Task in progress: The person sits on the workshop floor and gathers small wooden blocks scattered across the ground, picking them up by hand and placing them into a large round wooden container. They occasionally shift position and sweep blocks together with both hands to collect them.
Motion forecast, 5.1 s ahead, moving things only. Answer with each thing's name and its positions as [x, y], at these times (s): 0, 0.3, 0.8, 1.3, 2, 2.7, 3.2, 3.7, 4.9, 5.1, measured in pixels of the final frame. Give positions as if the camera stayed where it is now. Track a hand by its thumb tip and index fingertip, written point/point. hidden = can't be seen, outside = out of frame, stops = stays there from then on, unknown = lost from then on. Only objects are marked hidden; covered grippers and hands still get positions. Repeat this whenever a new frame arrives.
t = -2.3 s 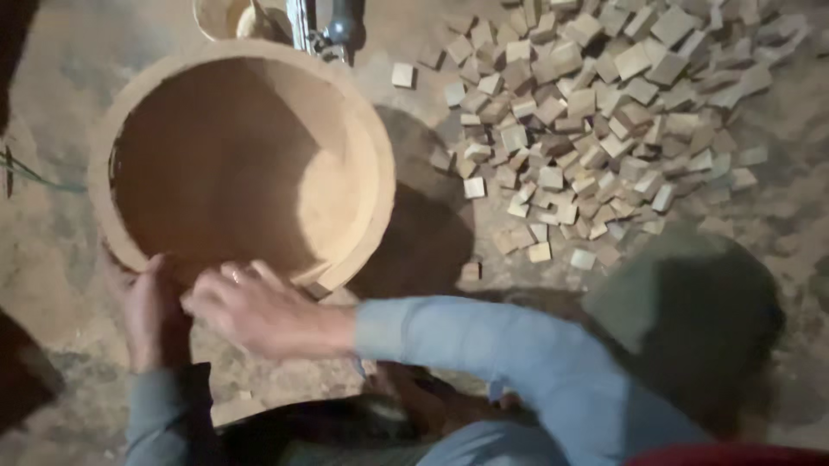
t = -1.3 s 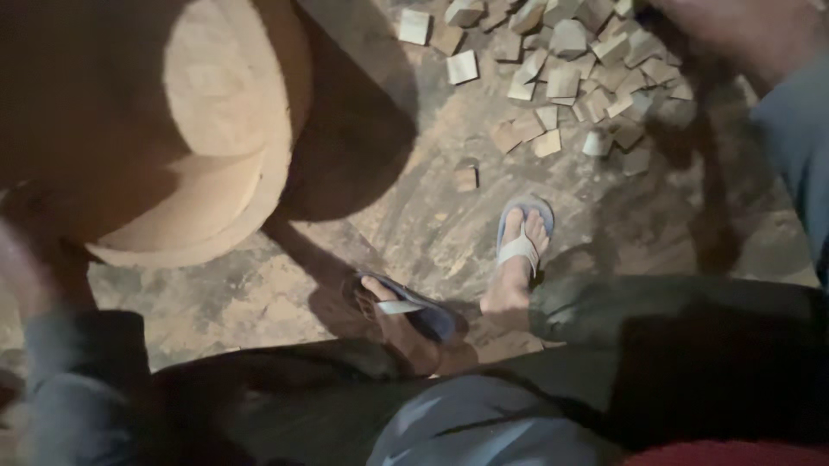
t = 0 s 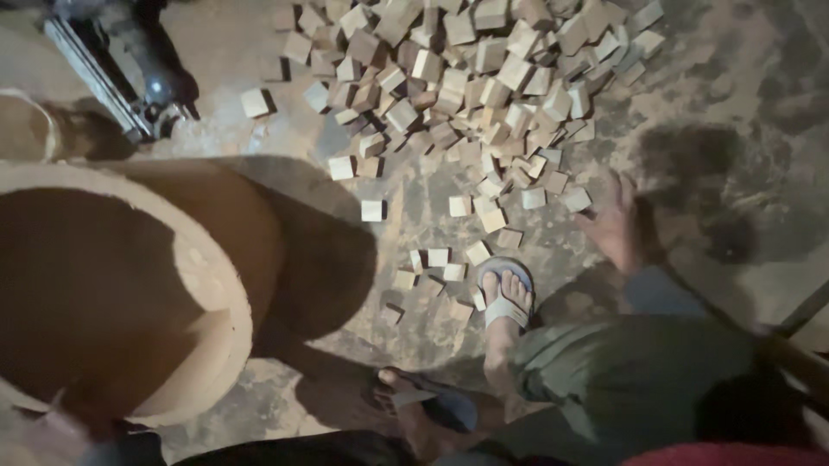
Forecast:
handful of small wooden blocks: [460, 259] [460, 259] [452, 261] [442, 269] [429, 242] [334, 260] [157, 278] stops
handful of small wooden blocks: hidden hidden hidden hidden hidden hidden [412, 220] [440, 207] [432, 227] [428, 227]
left hand: [64, 369]/[44, 370] [53, 366]/[18, 371] [31, 373]/outside [414, 343]/[393, 295] [428, 267]/[407, 222] [322, 325]/[285, 285] [389, 301]/[366, 262] [407, 240]/[412, 209] [392, 255]/[359, 221] [409, 266]/[391, 208]
right hand: [571, 216]/[605, 163] [516, 211]/[545, 175] [500, 258]/[511, 219] [486, 258]/[484, 221] [444, 269]/[426, 235] [319, 324]/[299, 288] [462, 336]/[433, 330] [474, 310]/[465, 297] [482, 246]/[485, 193] [470, 239]/[445, 192]

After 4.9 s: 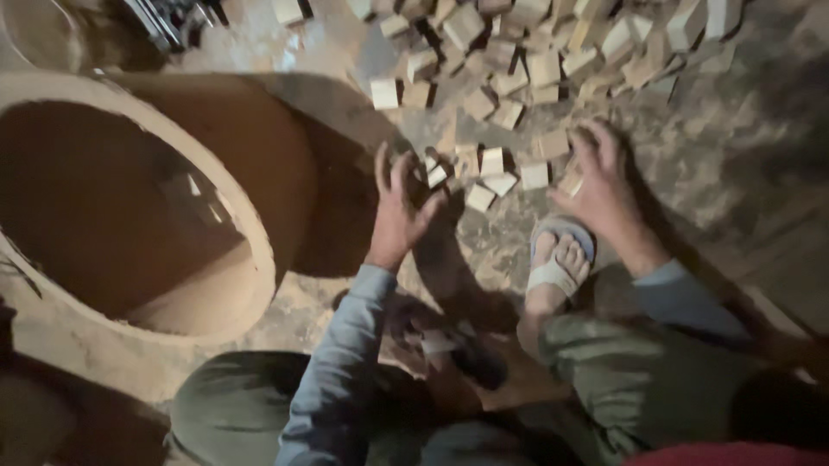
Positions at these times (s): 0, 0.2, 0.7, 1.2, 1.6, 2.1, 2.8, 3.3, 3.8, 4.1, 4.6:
handful of small wooden blocks: [492, 171] [488, 169] [476, 168] [316, 160] [150, 177] hidden hidden hidden hidden hidden hidden
handful of small wooden blocks: hidden hidden hidden hidden hidden hidden [486, 172] [474, 190] [486, 218] [479, 215] [478, 219]
left hand: [443, 198]/[410, 156] [461, 211]/[447, 144] [489, 192]/[464, 141] [337, 197]/[292, 130] [263, 239]/[151, 220] [296, 172]/[258, 164] [451, 120]/[429, 66] [455, 90]/[443, 42] [393, 191]/[369, 148] [393, 199]/[368, 149] [440, 256]/[433, 204]
right hand: [549, 197]/[566, 133] [535, 187]/[514, 128] [495, 183]/[487, 140] [341, 191]/[323, 150] [373, 208]/[314, 153] [473, 162]/[451, 135] [483, 202]/[461, 166] [473, 180]/[461, 136] [578, 188]/[618, 112] [555, 216]/[568, 127] [507, 250]/[509, 181]

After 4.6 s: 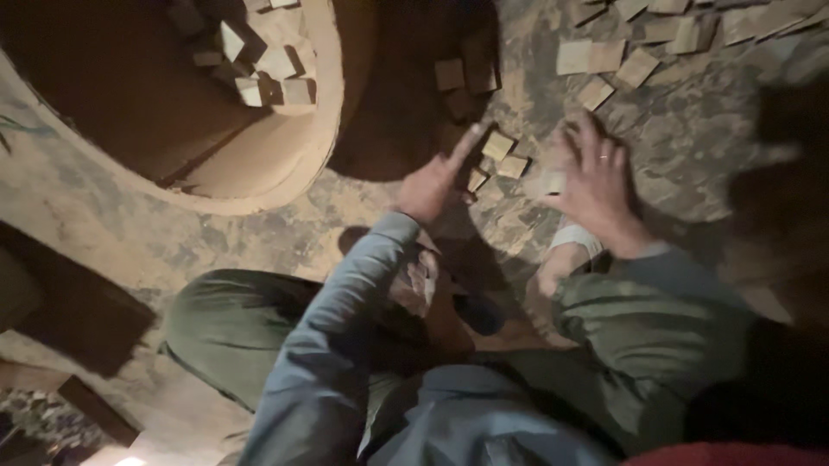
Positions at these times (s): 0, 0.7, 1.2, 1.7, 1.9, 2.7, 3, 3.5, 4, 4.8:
handful of small wooden blocks: [505, 166] [532, 150] [339, 25] [223, 21] hidden hidden hidden hidden hidden hidden
handful of small wooden blocks: hidden hidden hidden hidden hidden [575, 83] [575, 73] [578, 92] [530, 129] [532, 131]
left hand: [463, 194]/[471, 136] [509, 189]/[527, 126] [263, 141]/outside outside outside outside outside outside [438, 60]/[431, 9] [491, 161]/[475, 92]
right hand: [535, 202]/[561, 128] [541, 182]/[526, 141] [373, 124]/[276, 0] outside [554, 4]/outside [574, 136]/[580, 94] [602, 140]/[608, 106] [600, 150]/[662, 75] [603, 153]/[679, 58] [560, 158]/[600, 45]

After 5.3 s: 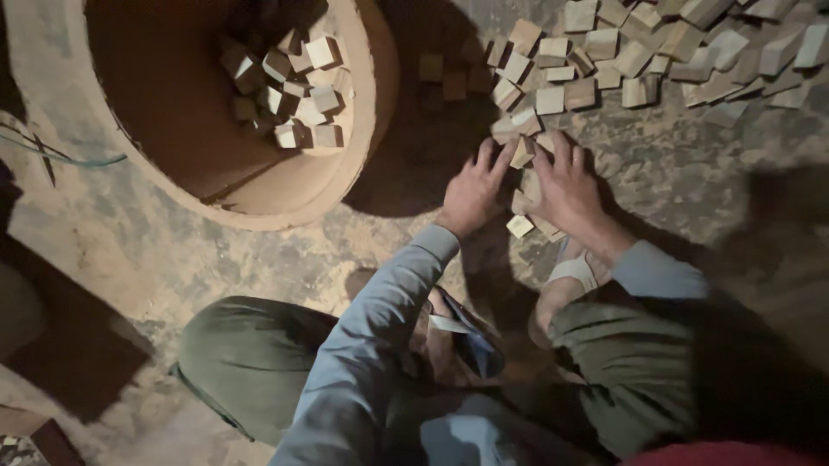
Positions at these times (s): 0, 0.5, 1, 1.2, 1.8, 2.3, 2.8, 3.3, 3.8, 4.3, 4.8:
handful of small wooden blocks: [523, 168] [521, 153] [510, 101] [298, 93] [277, 91] hidden hidden hidden hidden hidden hidden
handful of small wooden blocks: hidden hidden hidden hidden [515, 89] [507, 110] [489, 91] [512, 95] [506, 99] [515, 104] [231, 82]
left hand: [501, 200]/[512, 139] [530, 188]/[512, 123] [526, 147]/[489, 69] [345, 130]/[271, 61] [306, 143]/[276, 142] [485, 143]/[480, 123] [456, 88]/[448, 80] [490, 121]/[471, 121] [471, 97]/[484, 106] [494, 86]/[518, 79] [198, 131]/[220, 100]
right hand: [526, 210]/[534, 145] [530, 172]/[541, 128] [513, 114]/[514, 50] [337, 126]/[262, 35] [414, 35]/outside [525, 162]/[484, 111] [518, 105]/[504, 88] [539, 95]/[523, 42] [526, 130]/[515, 53] [510, 132]/[515, 71] [309, 119]/[191, 84]

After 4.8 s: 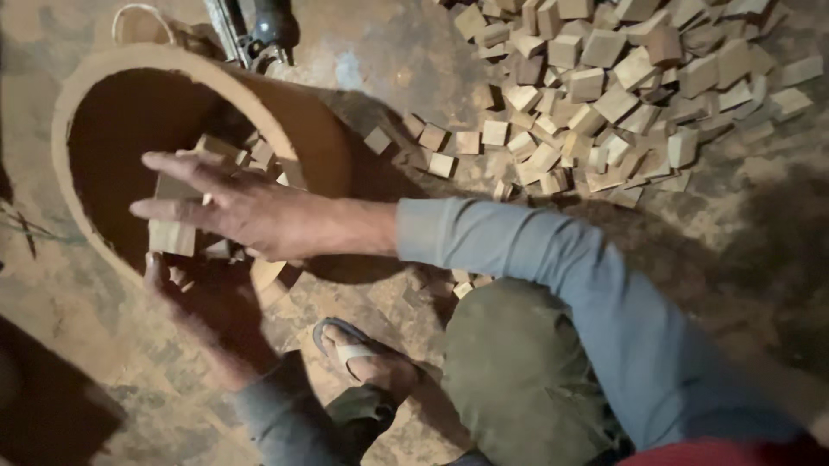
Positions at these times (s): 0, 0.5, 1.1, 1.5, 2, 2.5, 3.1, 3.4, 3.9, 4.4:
handful of small wooden blocks: hidden hidden hidden [552, 234] [493, 207] [507, 229] [506, 238] [486, 230] [501, 254] [479, 269]
left hand: [155, 256]/[180, 218] [296, 206]/[250, 172] [301, 201]/[275, 174] [298, 196]/[266, 171] [295, 200]/[266, 178] [294, 201]/[260, 178] [297, 201]/[265, 179] [303, 192]/[274, 169] [471, 294]/[481, 257] [448, 312]/[443, 269]
right hand: [260, 225]/[149, 219] [573, 195]/[562, 152] [643, 234]/[657, 215] [582, 221]/[590, 211] [487, 222]/[509, 182] [696, 191]/[770, 156] [562, 229]/[572, 209] [528, 257]/[538, 229] [510, 260]/[517, 223] [521, 307]/[492, 281]

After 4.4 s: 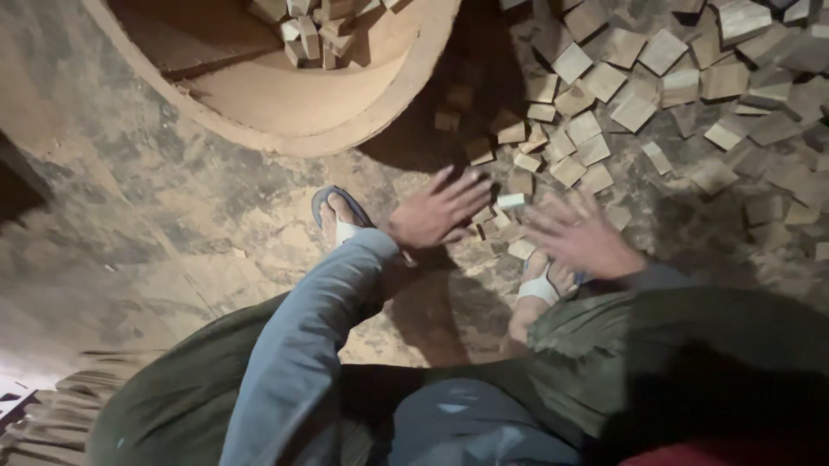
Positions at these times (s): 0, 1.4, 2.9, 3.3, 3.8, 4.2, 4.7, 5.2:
handful of small wooden blocks: [512, 201] [542, 196] [546, 136] [540, 74] outside hidden hidden hidden
handful of small wooden blocks: hidden hidden hidden hidden [576, 65] [549, 110] [562, 147] [563, 138]
left hand: [471, 235]/[487, 189] [527, 137]/[525, 87] [557, 123]/[563, 98] [528, 84]/[518, 4] [527, 263]/[580, 211] [526, 177]/[556, 150] [490, 155]/[515, 107] [528, 156]/[563, 83]
right hand: [541, 258]/[524, 221] [590, 251]/[649, 192] [531, 179]/[580, 108] [501, 133]/[554, 20] outside [542, 129]/[547, 74] [585, 206]/[649, 126] [539, 197]/[564, 138]

